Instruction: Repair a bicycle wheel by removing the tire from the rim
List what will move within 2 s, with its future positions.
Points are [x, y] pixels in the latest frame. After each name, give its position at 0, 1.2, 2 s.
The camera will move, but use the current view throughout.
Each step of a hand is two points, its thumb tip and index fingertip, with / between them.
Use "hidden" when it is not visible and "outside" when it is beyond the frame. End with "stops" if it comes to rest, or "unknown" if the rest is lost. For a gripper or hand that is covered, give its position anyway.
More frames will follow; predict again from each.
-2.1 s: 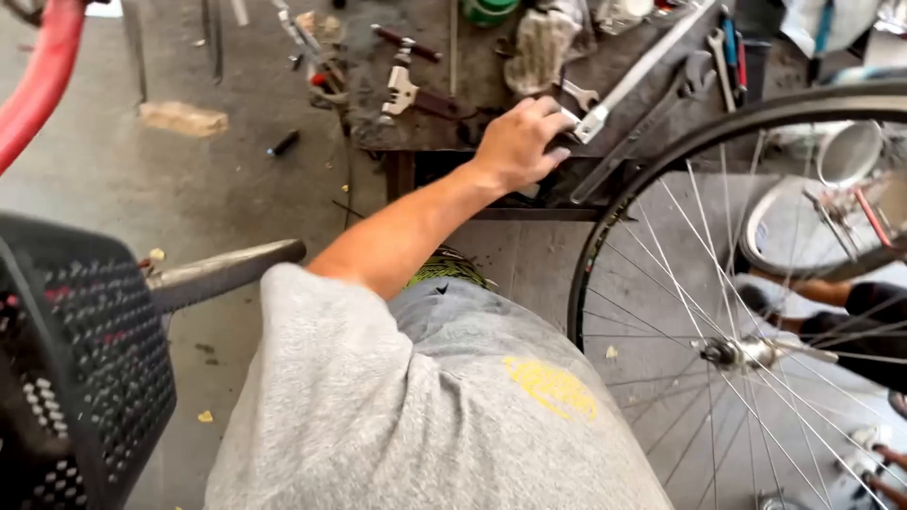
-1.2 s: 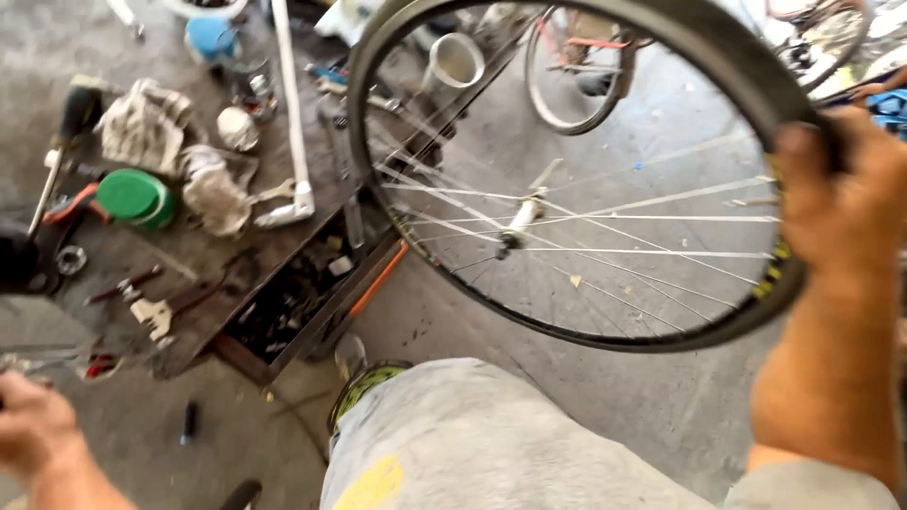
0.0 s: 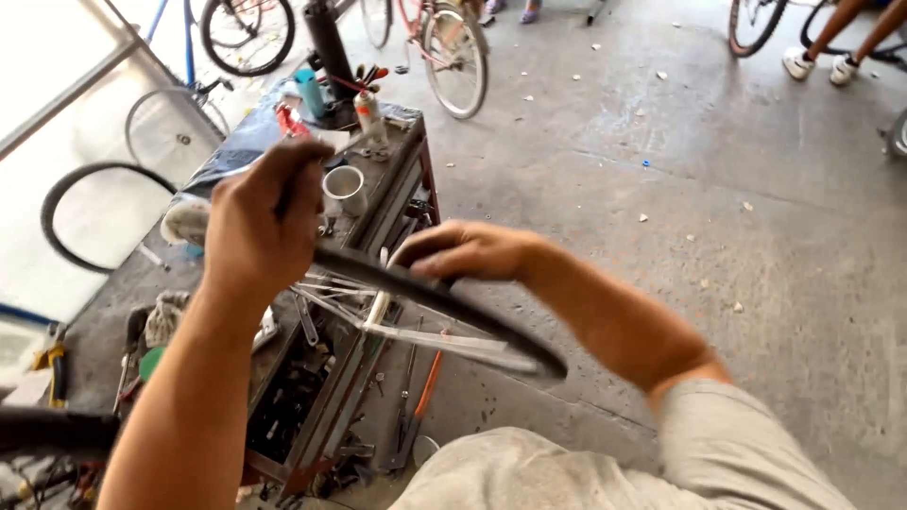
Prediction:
bicycle wheel with black tire: [377, 300] [345, 301] [359, 284]
flat metal tire lever: [332, 144] [350, 154] [361, 150]
right hand: [408, 271]/[392, 276] [415, 321]/[396, 343] [404, 309]/[391, 341]

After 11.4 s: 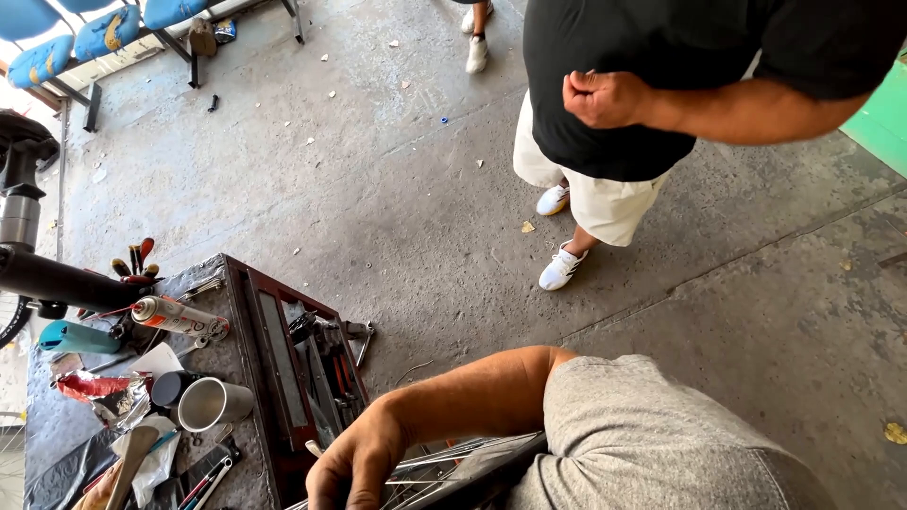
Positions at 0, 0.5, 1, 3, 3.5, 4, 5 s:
bicycle wheel with black tire: hidden [387, 491] outside hidden hidden [316, 507] outside
flat metal tire lever: hidden hidden [148, 442] outside outside outside outside

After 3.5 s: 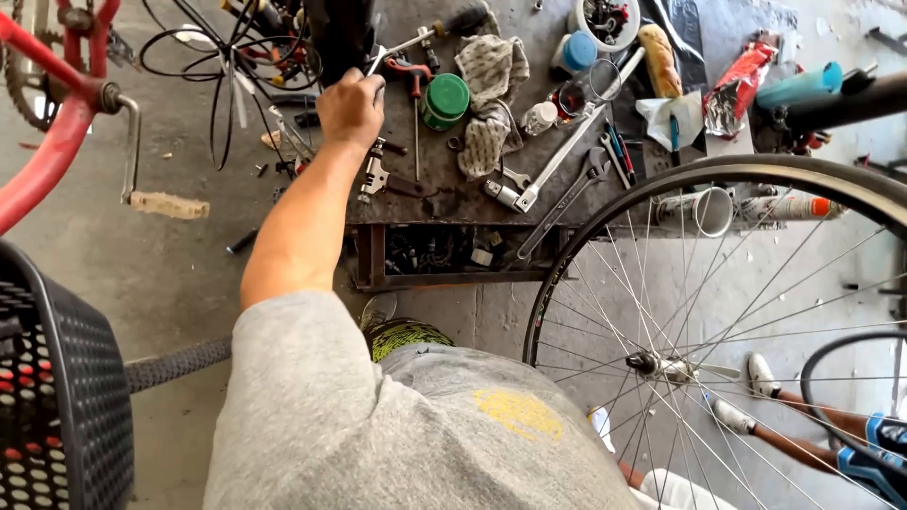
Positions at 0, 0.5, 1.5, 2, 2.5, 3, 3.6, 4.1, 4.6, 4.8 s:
bicycle wheel with black tire: hidden [665, 369] outside [783, 502] outside outside outside outside outside outside
flat metal tire lever: [374, 65] [361, 87] outside outside outside outside outside outside outside outside
left hand: [383, 92]/[382, 84] [371, 110]/[371, 102] outside outside outside outside outside outside outside outside

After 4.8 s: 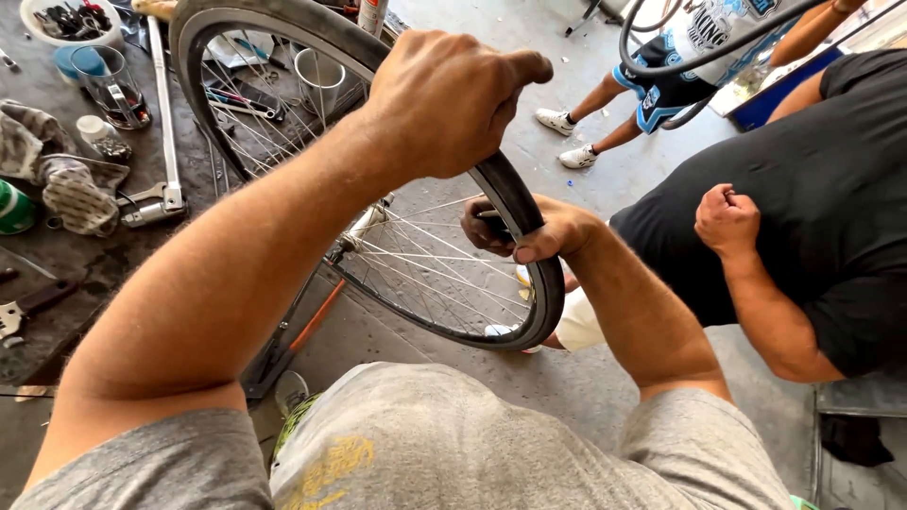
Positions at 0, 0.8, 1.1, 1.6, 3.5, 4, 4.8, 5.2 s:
bicycle wheel with black tire: [363, 220] [375, 226] [388, 277] [409, 338] [381, 375] [350, 391] [313, 359] [309, 326]
flat metal tire lever: [566, 112] [607, 156] [599, 252] [566, 249] hidden hidden [393, 377] [368, 358]
left hand: [505, 91]/[544, 67] [576, 181]/[604, 148] [570, 271]/[612, 258] [553, 302]/[567, 287] unknown
right hand: [523, 258]/[495, 239] [523, 287]/[504, 267] [514, 376]/[499, 348] [516, 457]/[494, 417] [503, 504]/[514, 492] [491, 438]/[499, 447] [446, 385]/[469, 398] [424, 351]/[437, 356]

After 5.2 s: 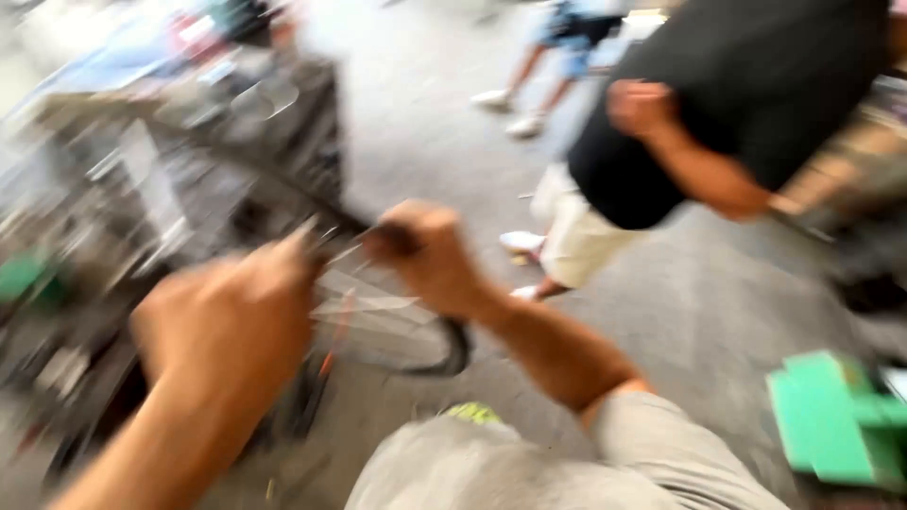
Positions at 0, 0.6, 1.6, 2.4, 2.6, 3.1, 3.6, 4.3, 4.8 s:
bicycle wheel with black tire: [276, 241] [295, 247] [297, 314] [360, 287] [382, 279] [398, 261] [389, 242] [376, 258] [376, 283]
flat metal tire lever: [326, 248] [316, 256] [417, 279] [451, 286] [382, 343] [416, 239] [415, 239] [413, 240] hidden
left hand: [293, 274]/[303, 291] [313, 263]/[304, 262] [417, 282]/[394, 293] [451, 301]/[440, 320] [395, 341]/[393, 362] [427, 242]/[398, 223] [412, 254]/[421, 270] [428, 227]/[403, 237] [415, 251]/[410, 237]
right hand: [371, 238]/[386, 244] [370, 253]/[386, 257] [439, 251]/[429, 282] [459, 249]/[446, 260] [468, 257]/[455, 258] [468, 272]/[454, 275] [472, 266]/[461, 270] [466, 261]/[456, 265] [468, 281]/[451, 283]

